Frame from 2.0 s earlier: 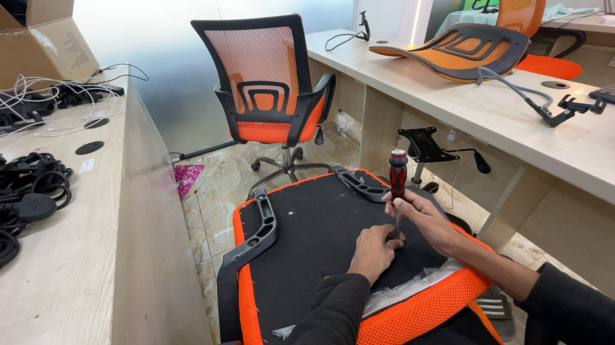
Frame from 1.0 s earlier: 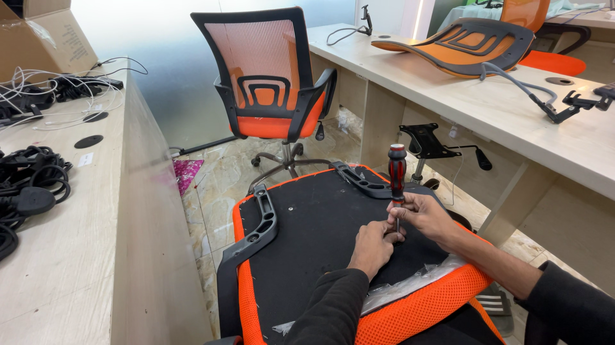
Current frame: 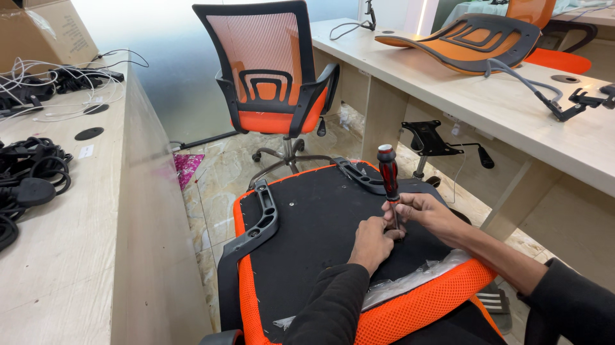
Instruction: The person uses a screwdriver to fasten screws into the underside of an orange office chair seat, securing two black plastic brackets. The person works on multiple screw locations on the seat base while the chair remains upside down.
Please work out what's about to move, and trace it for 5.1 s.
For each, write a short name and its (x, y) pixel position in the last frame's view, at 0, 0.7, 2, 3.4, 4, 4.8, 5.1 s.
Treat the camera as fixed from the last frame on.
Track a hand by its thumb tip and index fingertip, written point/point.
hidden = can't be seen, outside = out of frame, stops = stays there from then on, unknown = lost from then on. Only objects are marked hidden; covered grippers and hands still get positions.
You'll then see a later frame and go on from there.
right hand: (396, 207)/(386, 210) (391, 213)/(391, 213) (394, 201)/(384, 193) (391, 198)/(397, 194) (392, 201)/(394, 192) (392, 200)/(383, 197) (390, 203)/(388, 192)

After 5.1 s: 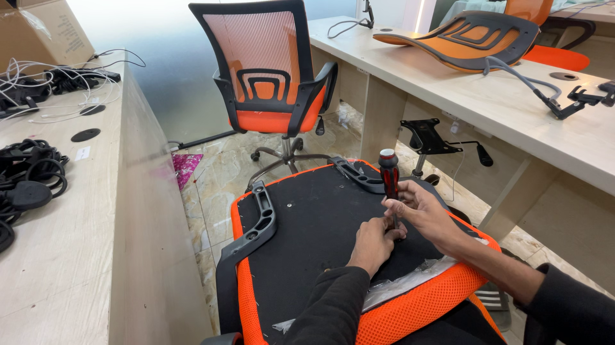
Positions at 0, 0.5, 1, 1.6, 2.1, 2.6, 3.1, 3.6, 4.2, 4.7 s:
red and black screwdriver: (391, 187) (389, 188) (391, 185) (390, 189) (395, 187) (392, 182) (375, 202) (377, 184) (391, 181) (389, 178)
left hand: (401, 233)/(400, 233) (401, 233)/(400, 234) (400, 231)/(401, 230) (404, 233)/(398, 233) (403, 233)/(401, 231) (410, 234)/(402, 224) (396, 220)/(393, 210) (386, 207)/(386, 200) (382, 222)/(381, 197) (374, 225)/(383, 223)
right hand: (391, 203)/(388, 192) (387, 204)/(387, 200) (390, 202)/(392, 196) (386, 208)/(385, 201) (388, 210)/(386, 200) (394, 196)/(390, 199) (389, 216)/(378, 200) (392, 217)/(384, 200) (386, 195)/(379, 191) (390, 182)/(379, 181)

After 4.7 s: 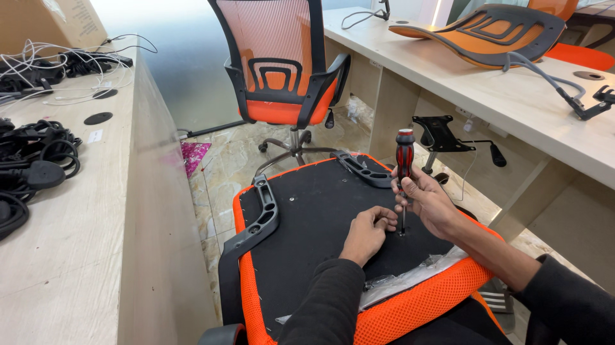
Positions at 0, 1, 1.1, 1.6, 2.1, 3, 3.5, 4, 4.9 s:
red and black screwdriver: (404, 172) (429, 189) (437, 191) (452, 205) (445, 217) (439, 211) (440, 209) (385, 169) (324, 181)
orange chair seat with black underside and armrests: (339, 232) (339, 232) (339, 232) (339, 232) (416, 233) (408, 221) (407, 222) (371, 226) (371, 226)
small metal screw: (403, 233) hidden hidden hidden hidden hidden hidden (427, 239) (427, 239)
left hand: (385, 219)/(394, 218) (444, 231)/(446, 234) (450, 235)/(452, 238) (471, 247)/(472, 250) (470, 252)/(474, 256) (463, 244)/(465, 248) (464, 242)/(467, 245) (404, 190)/(409, 198) (349, 206)/(357, 215)
right hand: (404, 176)/(393, 176) (498, 152)/(488, 152) (541, 146)/(539, 143) (607, 171)/(614, 151) (612, 164)/outside outside/(612, 152) outside (419, 184)/(412, 181) (367, 260)/(364, 256)

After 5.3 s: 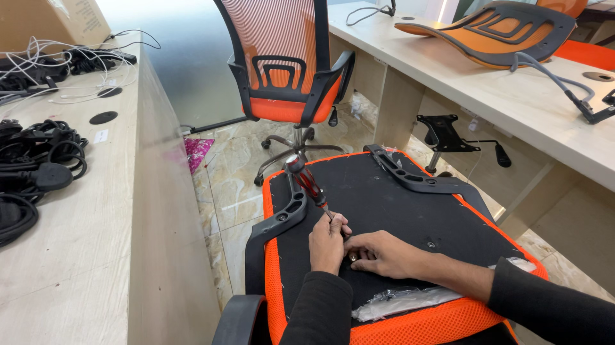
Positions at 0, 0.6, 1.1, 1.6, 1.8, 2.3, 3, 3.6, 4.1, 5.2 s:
red and black screwdriver: (313, 190) (327, 185) (327, 186) (332, 183) (338, 181) (320, 184) (325, 179) (334, 177) (333, 177) (295, 186)
left hand: (338, 216)/(346, 226) (346, 213)/(353, 225) (346, 216)/(352, 226) (346, 215)/(345, 217) (348, 216)/(347, 219) (341, 211)/(341, 213) (344, 207)/(345, 210) (350, 208)/(349, 211) (349, 208)/(349, 213) (322, 216)/(324, 218)

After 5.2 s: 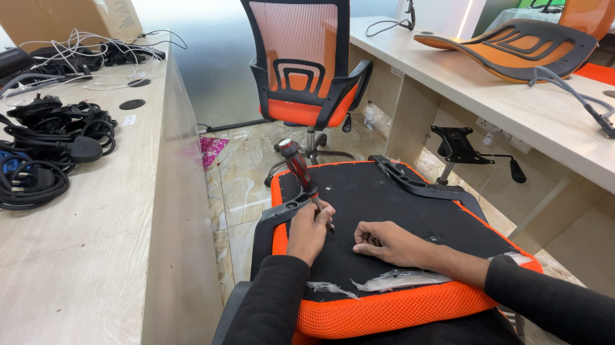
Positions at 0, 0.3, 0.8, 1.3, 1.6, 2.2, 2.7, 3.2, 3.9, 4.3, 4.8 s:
red and black screwdriver: (306, 179) (323, 188) (343, 186) (325, 181) (323, 184) (338, 186) (362, 178) (359, 180) (359, 187) (357, 191) (352, 189)
left hand: (330, 209)/(331, 212) (341, 220)/(341, 225) (346, 221)/(347, 227) (340, 214)/(342, 216) (340, 219)/(339, 216) (349, 226)/(346, 221) (359, 231)/(358, 221) (362, 255)/(357, 242) (364, 255)/(359, 244) (365, 245)/(357, 242) (363, 241)/(366, 238)
right hand: (357, 251)/(361, 247) (357, 251)/(359, 248) (356, 255)/(363, 250) (356, 257)/(360, 250) (355, 257)/(361, 251) (353, 235)/(347, 227) (354, 199)/(346, 205) (354, 203)/(351, 209) (353, 212)/(351, 217) (350, 216)/(344, 216) (357, 221)/(351, 219)

